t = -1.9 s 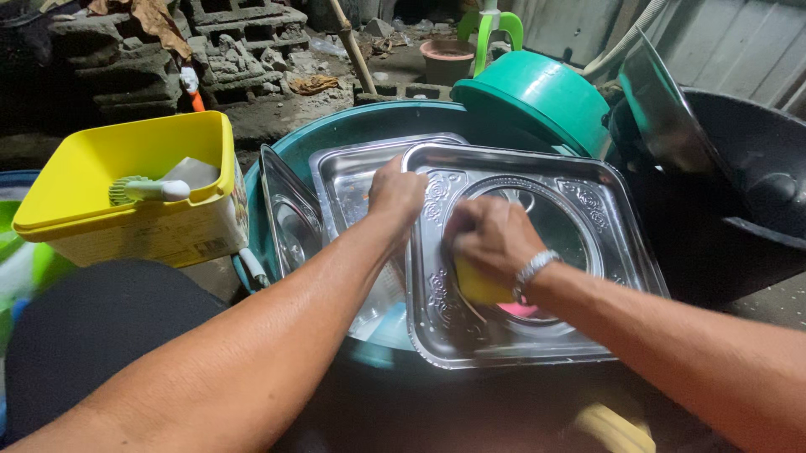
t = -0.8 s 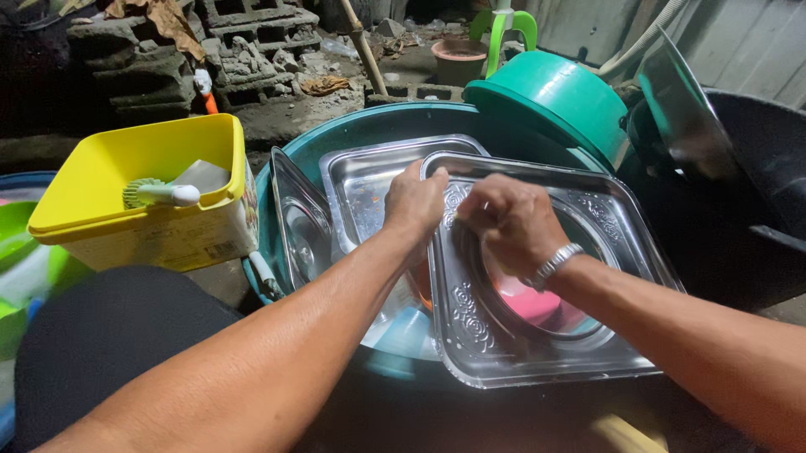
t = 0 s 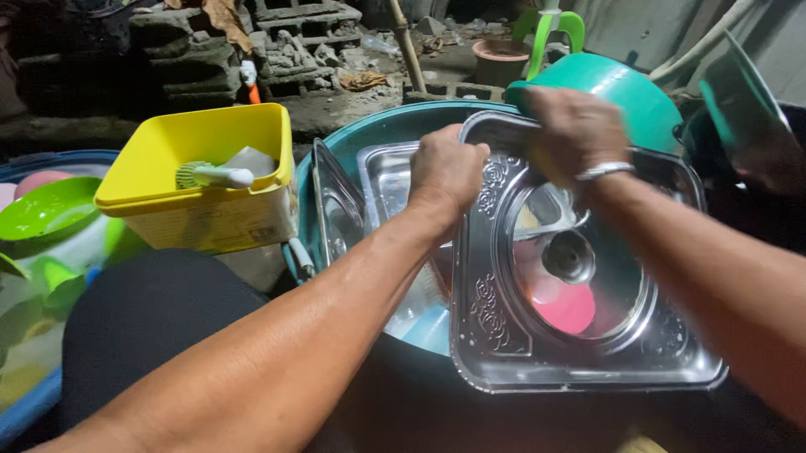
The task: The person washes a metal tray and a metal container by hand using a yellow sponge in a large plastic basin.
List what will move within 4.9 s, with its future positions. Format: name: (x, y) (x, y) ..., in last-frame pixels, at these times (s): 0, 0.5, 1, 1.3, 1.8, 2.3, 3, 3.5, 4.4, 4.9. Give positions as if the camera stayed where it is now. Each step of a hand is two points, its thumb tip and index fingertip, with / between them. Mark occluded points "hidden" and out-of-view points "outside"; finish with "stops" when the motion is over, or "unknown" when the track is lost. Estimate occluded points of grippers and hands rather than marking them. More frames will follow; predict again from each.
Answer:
rectangular steel lid with round glass window: (579, 255) (556, 229) (531, 208) (539, 194) (523, 210) (510, 196) (524, 212) (519, 209) (499, 203) (493, 210)
yellow sponge: (547, 161) (549, 134) (552, 114) (621, 89) (476, 90) (480, 81) (453, 114) (501, 132) (579, 162) (557, 179)
left hand: (480, 151)/(477, 147) (447, 124)/(448, 126) (425, 107)/(434, 116) (444, 130)/(452, 129) (447, 130)/(450, 132) (427, 100)/(428, 110) (441, 133)/(441, 130) (434, 134)/(434, 138) (441, 127)/(440, 123) (450, 133)/(451, 133)
right hand: (541, 106)/(537, 100) (535, 86)/(533, 63) (539, 67)/(547, 53) (641, 2)/(632, 38) (464, 14)/(456, 18) (478, 33)/(473, 14) (431, 52)/(428, 53) (424, 57)/(424, 43) (578, 108)/(578, 112) (558, 126)/(560, 127)

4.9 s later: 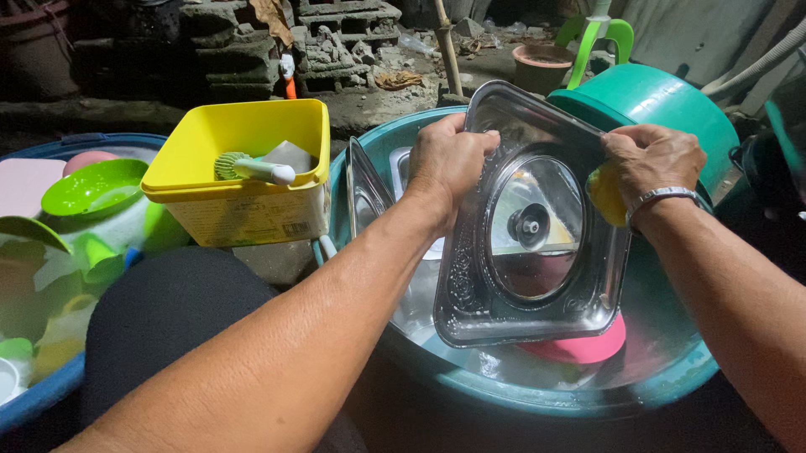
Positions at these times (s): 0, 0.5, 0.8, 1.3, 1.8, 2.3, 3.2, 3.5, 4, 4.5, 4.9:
rectangular steel lid with round glass window: (536, 224) (535, 229) (534, 230) (532, 231) (527, 234) (533, 237) (528, 238) stops
yellow sponge: (606, 195) (606, 199) (626, 208) (613, 206) (604, 206) (621, 216) (606, 209) (619, 215) (611, 214) (613, 216) (618, 216)
left hand: (496, 138)/(496, 138) (500, 144)/(497, 141) (499, 142)/(497, 137) (501, 146)/(499, 144) (509, 149)/(502, 148) (508, 150)/(505, 151) stops
right hand: (613, 137)/(615, 138) (611, 146)/(616, 144) (636, 155)/(635, 155) (610, 149)/(612, 148) (607, 156)/(607, 152) (626, 163)/(626, 160) (609, 162)/(613, 157) (625, 165)/(625, 161) (606, 164)/(609, 160) (612, 169)/(617, 163) (627, 168)/(624, 165)

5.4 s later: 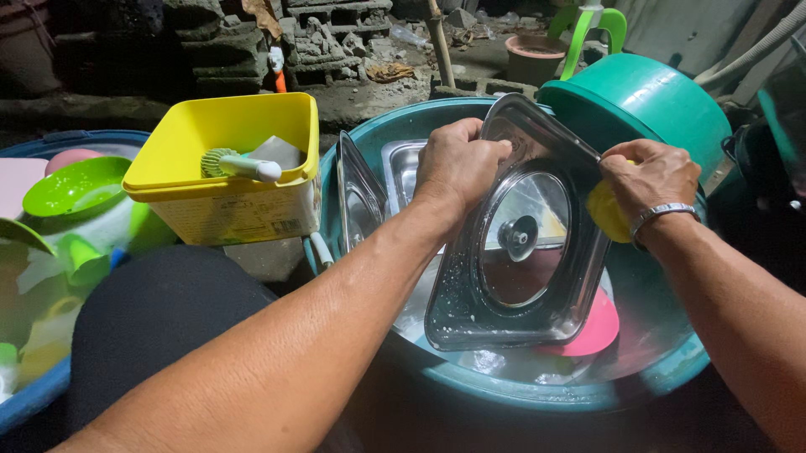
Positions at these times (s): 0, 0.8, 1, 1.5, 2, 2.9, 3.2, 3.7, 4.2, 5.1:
rectangular steel lid with round glass window: (523, 234) (520, 236) (520, 239) (523, 239) (540, 245) (562, 230) (574, 217) (528, 212) (545, 213) (579, 280)
yellow sponge: (608, 210) (602, 208) (602, 206) (629, 175) (526, 152) (656, 171) (617, 80) (584, 118) (607, 117) (576, 193)
left hand: (507, 146)/(505, 149) (511, 150)/(506, 148) (511, 154)/(506, 151) (509, 152)/(504, 145) (515, 146)/(510, 141) (502, 135)/(507, 133) (530, 179)/(535, 173) (496, 110)/(492, 113) (499, 97)/(499, 102) (490, 184)/(500, 186)
right hand: (614, 162)/(610, 156) (600, 161)/(605, 156) (606, 156)/(605, 153) (671, 117)/(654, 129) (533, 75)/(529, 92) (672, 120)/(702, 129) (608, 18)/(618, 33) (606, 18)/(598, 35) (641, 34)/(638, 53) (582, 125)/(583, 146)

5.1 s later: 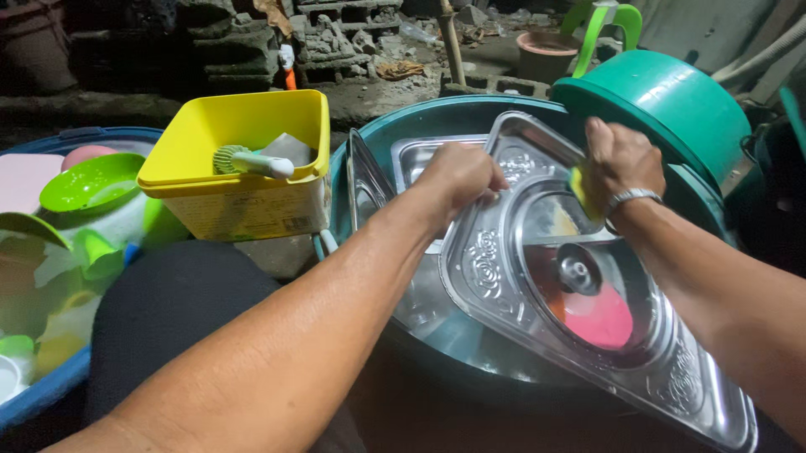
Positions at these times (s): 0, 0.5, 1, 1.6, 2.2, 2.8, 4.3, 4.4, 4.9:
rectangular steel lid with round glass window: (586, 277) (595, 276) (594, 289) (592, 291) (591, 293) (593, 292) (597, 283) (598, 280) (608, 303)
yellow sponge: (584, 190) (601, 187) (542, 187) (549, 204) (522, 192) (509, 180) (511, 200) (495, 227) (481, 314)
left hand: (497, 180)/(507, 182) (503, 178)/(512, 183) (498, 193)/(500, 197) (497, 204)/(498, 207) (493, 213)/(496, 198) (493, 209)/(503, 196) (502, 162)/(514, 156) (499, 160)/(503, 151) (519, 174)/(521, 161)
right hand: (590, 121)/(591, 143) (630, 116)/(621, 140) (541, 119)/(549, 132) (549, 195)/(559, 163) (518, 177)/(521, 167) (504, 159)/(517, 157) (505, 172)/(511, 167) (497, 216)/(500, 207) (474, 301)/(466, 293)

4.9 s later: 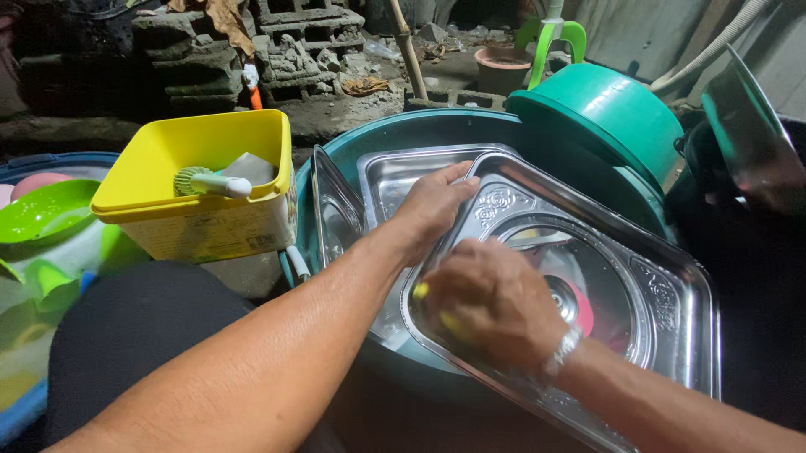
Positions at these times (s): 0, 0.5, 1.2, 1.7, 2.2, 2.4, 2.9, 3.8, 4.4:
yellow sponge: (446, 315) (484, 202) (532, 233) (605, 258) (596, 252) (566, 239) (565, 239) (550, 234) (526, 266)
left hand: (476, 182)/(478, 169) (460, 216)/(466, 178) (450, 216)/(458, 169) (456, 207)/(455, 158) (461, 204)/(460, 157) (462, 206)/(465, 159) (460, 207)/(467, 164) (465, 209)/(467, 157) (464, 215)/(477, 164)
right hand: (438, 302)/(431, 296) (481, 185)/(484, 178) (532, 203)/(547, 201) (595, 231)/(605, 225) (596, 225)/(587, 219) (556, 212)/(548, 208) (554, 214)/(546, 209) (534, 209)/(529, 208) (504, 246)/(497, 242)

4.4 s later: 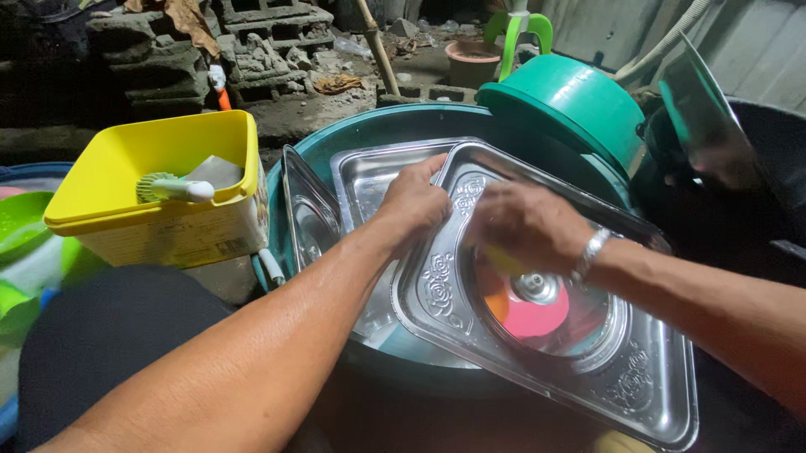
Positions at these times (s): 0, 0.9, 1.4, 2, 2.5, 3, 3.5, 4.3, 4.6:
rectangular steel lid with round glass window: (547, 288) (552, 291) (547, 288) (541, 280) (546, 283) (554, 276) (552, 282) (551, 288) (527, 256)
yellow sponge: (504, 257) (604, 253) (588, 269) (563, 296) (489, 245) (517, 224) (492, 186) (486, 151) (594, 198)
left hand: (442, 209)/(453, 158) (445, 212)/(448, 165) (444, 215)/(445, 161) (441, 211)/(448, 156) (447, 212)/(459, 158) (450, 212)/(458, 160) (454, 205)/(464, 159) (453, 207)/(462, 173) (435, 185)/(441, 140)
right hand: (481, 238)/(475, 235) (590, 226)/(581, 228) (637, 336)/(628, 336) (537, 246)/(531, 246) (519, 280)/(495, 259) (528, 248)/(515, 225) (508, 183)/(490, 163) (482, 157)/(480, 129) (582, 183)/(582, 163)

